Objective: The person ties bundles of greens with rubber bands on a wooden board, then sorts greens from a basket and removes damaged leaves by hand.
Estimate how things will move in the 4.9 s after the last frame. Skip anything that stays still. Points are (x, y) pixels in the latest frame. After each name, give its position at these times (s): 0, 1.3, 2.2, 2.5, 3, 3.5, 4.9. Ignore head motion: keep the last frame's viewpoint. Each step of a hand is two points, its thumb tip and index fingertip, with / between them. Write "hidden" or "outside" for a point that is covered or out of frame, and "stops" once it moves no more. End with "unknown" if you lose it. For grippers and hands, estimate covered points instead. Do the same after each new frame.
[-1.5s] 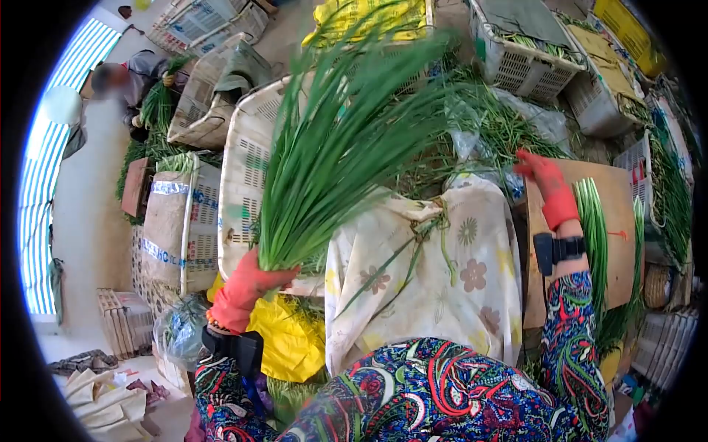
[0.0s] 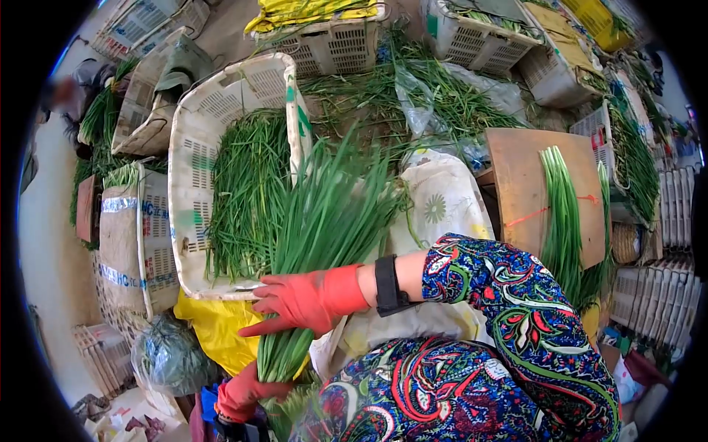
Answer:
bunch of trimmed green chives: (317, 243) (597, 193) (573, 220) (575, 222) (569, 210) stops
left hand: (291, 390)/(290, 375) (487, 185)/(516, 149) (579, 193)/(590, 182) (582, 176)/(575, 167) (560, 86)/(569, 69) (375, 129)/(377, 99) (252, 218)/(262, 222)
right hand: (305, 328)/(245, 334) (598, 220)/(614, 203) (580, 204)/(592, 204) (580, 204)/(592, 205) (580, 205)/(592, 206) (583, 203)/(593, 200) (262, 233)/(228, 203)

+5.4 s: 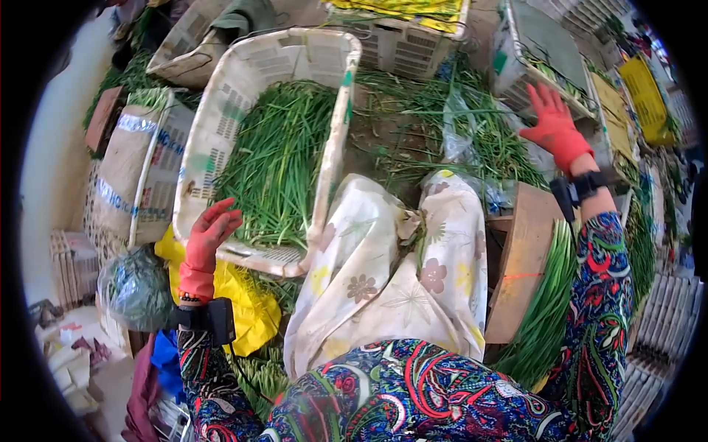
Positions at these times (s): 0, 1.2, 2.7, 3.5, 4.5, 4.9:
bunch of chives with yellowed leaves: hidden (270, 152) (293, 180) (278, 167) (306, 58) (349, 53)
white plastic basket with green markings: (271, 152) (272, 171) (285, 161) (267, 130) stops
left hand: (225, 213)/(230, 200) (257, 200)/(258, 200) (281, 204)/(288, 189) (260, 161)/(268, 170) (332, 88)/(321, 44) (268, 150)/(269, 100)
right hand: (524, 128)/(525, 86) (306, 152)/(307, 150) (307, 152)/(297, 139) (287, 162)/(276, 146) (284, 30)/(300, 2) outside

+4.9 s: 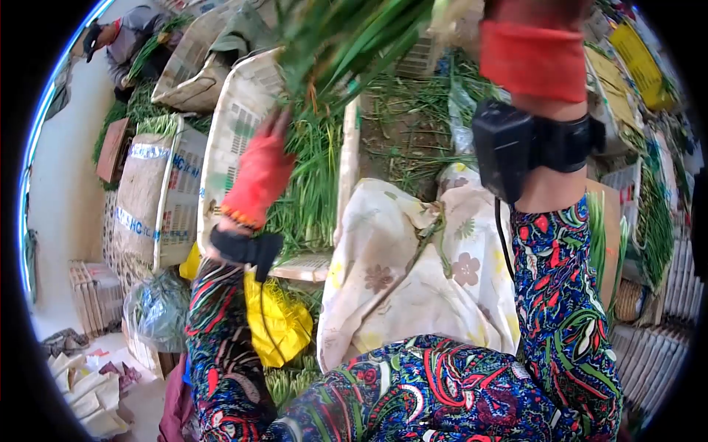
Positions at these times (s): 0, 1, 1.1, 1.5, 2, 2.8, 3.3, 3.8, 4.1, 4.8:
bunch of chives with yellowed leaves: (348, 39) (486, 206) (460, 227) (443, 183) (422, 170) (431, 129) (372, 208) (378, 205) (370, 202) (369, 205)
left hand: (286, 150)/(281, 102) (180, 93)/(234, 42) (277, 123)/(311, 78) (400, 160)/(422, 177) (447, 129)/(445, 142) (442, 142)/(442, 148) (320, 289)/(326, 263) (324, 285)/(325, 266) (320, 291)/(321, 275) (305, 291)/(307, 278)
right hand: outside (615, 36)/(576, 21) (572, 45)/(508, 13) (495, 104)/(463, 109) (449, 141)/(436, 142) (450, 127)/(433, 127) (469, 119)/(456, 111) (554, 122)/(540, 121) (422, 192)/(421, 190) (494, 138)/(497, 132)

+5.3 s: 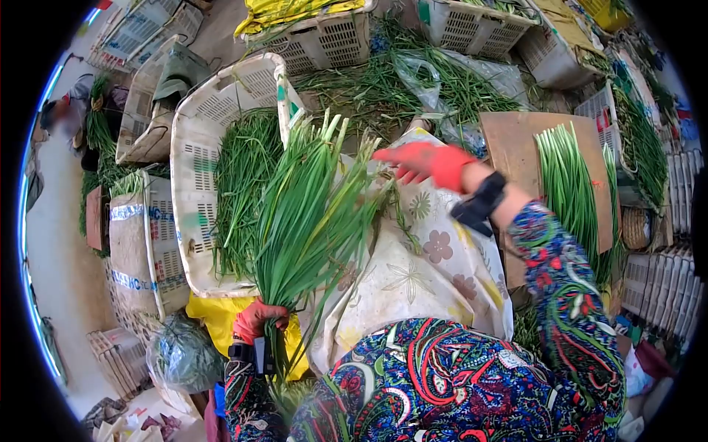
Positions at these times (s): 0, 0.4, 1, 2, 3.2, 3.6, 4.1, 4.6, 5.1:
left hand: (283, 311)/(284, 312) (291, 312)/(290, 303) (293, 312)/(290, 303) (292, 313)/(288, 300) (290, 312)/(287, 300) (288, 313)/(288, 302) (287, 312)/(287, 303) (289, 311)/(288, 303) (292, 307)/(287, 292)
right hand: (392, 157)/(390, 157) (371, 170)/(375, 182) (388, 126)/(386, 138) (342, 164)/(344, 173) (422, 94)/(424, 89) (395, 147)/(397, 143) (369, 214)/(362, 206) (427, 67)/(414, 71) (372, 133)/(377, 134)

